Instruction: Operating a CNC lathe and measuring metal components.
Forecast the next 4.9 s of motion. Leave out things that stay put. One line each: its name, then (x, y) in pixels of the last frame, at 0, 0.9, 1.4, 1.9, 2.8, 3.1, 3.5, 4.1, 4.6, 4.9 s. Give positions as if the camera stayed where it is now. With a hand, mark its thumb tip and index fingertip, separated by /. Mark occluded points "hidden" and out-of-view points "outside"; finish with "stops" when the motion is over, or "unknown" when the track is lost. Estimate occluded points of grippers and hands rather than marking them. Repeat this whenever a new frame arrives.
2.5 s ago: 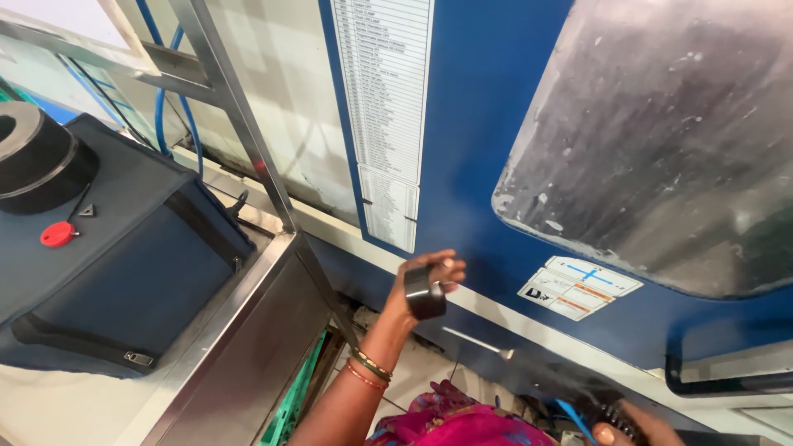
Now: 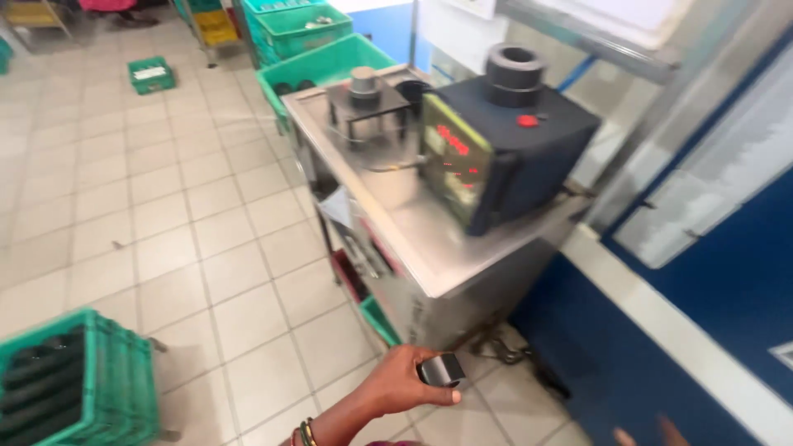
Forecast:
black machined metal ring: (440, 370) (269, 183) (325, 119) (367, 56) (368, 58) (369, 64) (368, 63) (366, 61) (365, 48) (337, 15)
left hand: (454, 401)/(445, 377) (263, 167)/(272, 184) (317, 105)/(323, 124) (367, 84)/(373, 92) (364, 79)/(371, 94) (364, 79)/(372, 94) (368, 85)/(376, 98) (365, 79)/(372, 95) (366, 81)/(373, 94) (330, 29)/outside
right hand: (586, 409)/(615, 384) (249, 208)/(274, 149) (301, 129)/(335, 96) (352, 66)/(384, 36) (356, 60)/(384, 47) (357, 64)/(387, 54) (354, 60)/(390, 55) (352, 72)/(379, 47) (349, 53)/(381, 33) (332, 17)/(361, 14)

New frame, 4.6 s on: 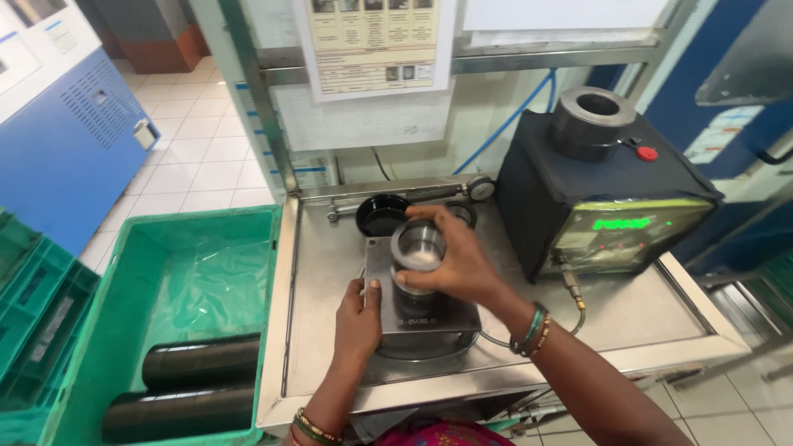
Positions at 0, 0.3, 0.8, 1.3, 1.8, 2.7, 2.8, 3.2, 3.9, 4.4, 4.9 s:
black machined metal ring: (419, 250) (417, 255) (419, 264) (426, 255) (421, 257) (413, 269) (412, 267) (418, 265) (426, 242) (238, 318) (164, 334)
left hand: (376, 280)/(372, 283) (434, 284)/(403, 213) (386, 227)/(397, 237) (382, 281)/(377, 280) (381, 277)/(384, 280) (376, 279)/(373, 280) (376, 279)/(381, 286) (375, 277)/(386, 288) (431, 277)/(406, 226) (219, 303)/(240, 279) (134, 327)/(165, 319)
right hand: (401, 278)/(410, 213) (404, 265)/(388, 215) (399, 306)/(405, 218) (408, 282)/(423, 218) (404, 283)/(420, 225) (415, 292)/(403, 241) (413, 297)/(406, 236) (425, 306)/(407, 227) (423, 269)/(405, 207) (379, 208)/(379, 199) (384, 231)/(393, 226)

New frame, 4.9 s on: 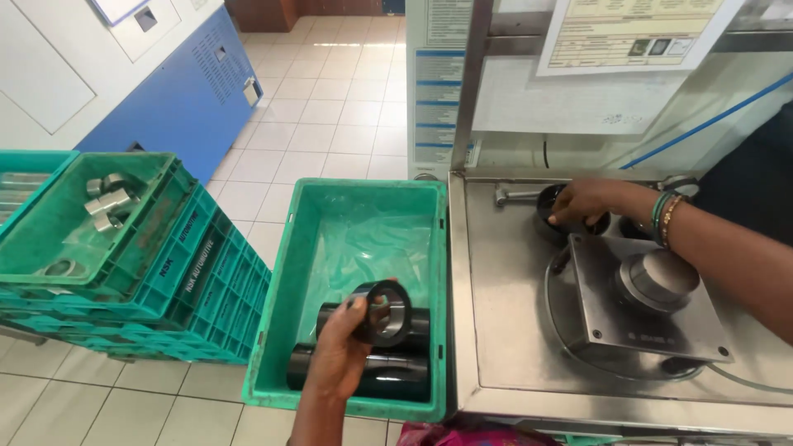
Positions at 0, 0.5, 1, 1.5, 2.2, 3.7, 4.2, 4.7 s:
black machined metal ring: (380, 312) (472, 256) (510, 237) (553, 202) (598, 183) (331, 292) hidden hidden
small black oiling cloth: hidden (549, 214) (568, 208) (585, 180) hidden hidden hidden hidden
left hand: (358, 303)/(377, 297) (454, 232)/(470, 237) (506, 209)/(513, 223) (565, 166)/(537, 172) (588, 210)/(613, 160) (347, 296)/(331, 267) (359, 271)/(348, 258) outside
right hand: (551, 224)/(554, 218) (544, 232)/(544, 226) (562, 205)/(560, 202) (596, 178)/(590, 175) (624, 124)/(588, 147) unknown

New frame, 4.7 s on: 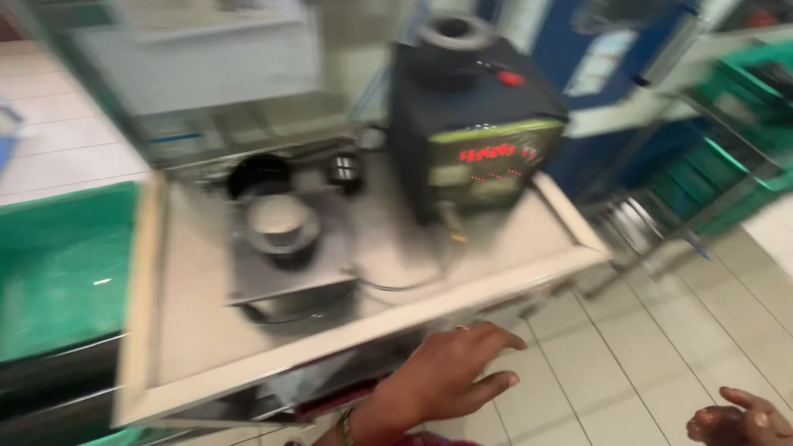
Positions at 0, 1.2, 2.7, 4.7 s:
black air blow gun with blue trigger: hidden outside (709, 46) (627, 31)
blue sliding lathe door with window: (607, 43) (607, 43) (607, 43) outside
left hand: (503, 370)/(506, 342) outside (703, 61)/(691, 58) (621, 47)/(606, 48)

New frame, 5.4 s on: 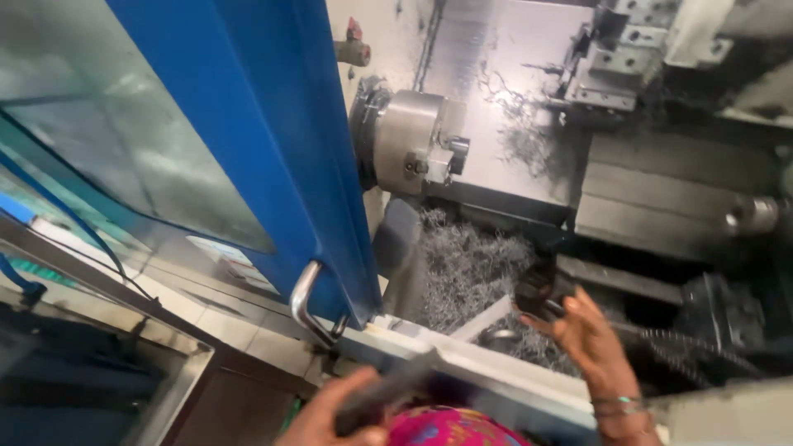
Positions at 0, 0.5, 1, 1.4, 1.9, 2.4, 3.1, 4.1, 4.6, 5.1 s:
black air blow gun with blue trigger: (387, 389) (413, 227) (443, 187) (451, 204) (462, 222) (456, 163) (491, 171) (496, 207) (505, 211) (510, 212)
black metal ring blank: (543, 291) (477, 159) (480, 94) (479, 92) (481, 87) (540, 140) (580, 179) (581, 193) (599, 202) (605, 204)
black machined metal ring: (457, 155) (457, 155) (457, 155) (462, 107) (466, 108) (511, 166) (549, 201) (558, 214) (570, 223) (576, 225)
left hand: (367, 422)/(368, 380) (440, 244)/(409, 240) (462, 202)/(435, 198) (468, 218)/(437, 215) (476, 248)/(453, 241) (482, 187)/(458, 185) (505, 201)/(476, 193) (511, 236)/(483, 215) (521, 240)/(500, 224) (527, 238)/(503, 222)
right hand: (568, 300)/(551, 275) (499, 148)/(466, 157) (508, 84)/(465, 95) (509, 77)/(469, 87) (510, 75)/(469, 86) (574, 125)/(539, 125) (619, 168)/(572, 167) (616, 180)/(575, 181) (634, 191)/(593, 190) (642, 195)/(598, 195)

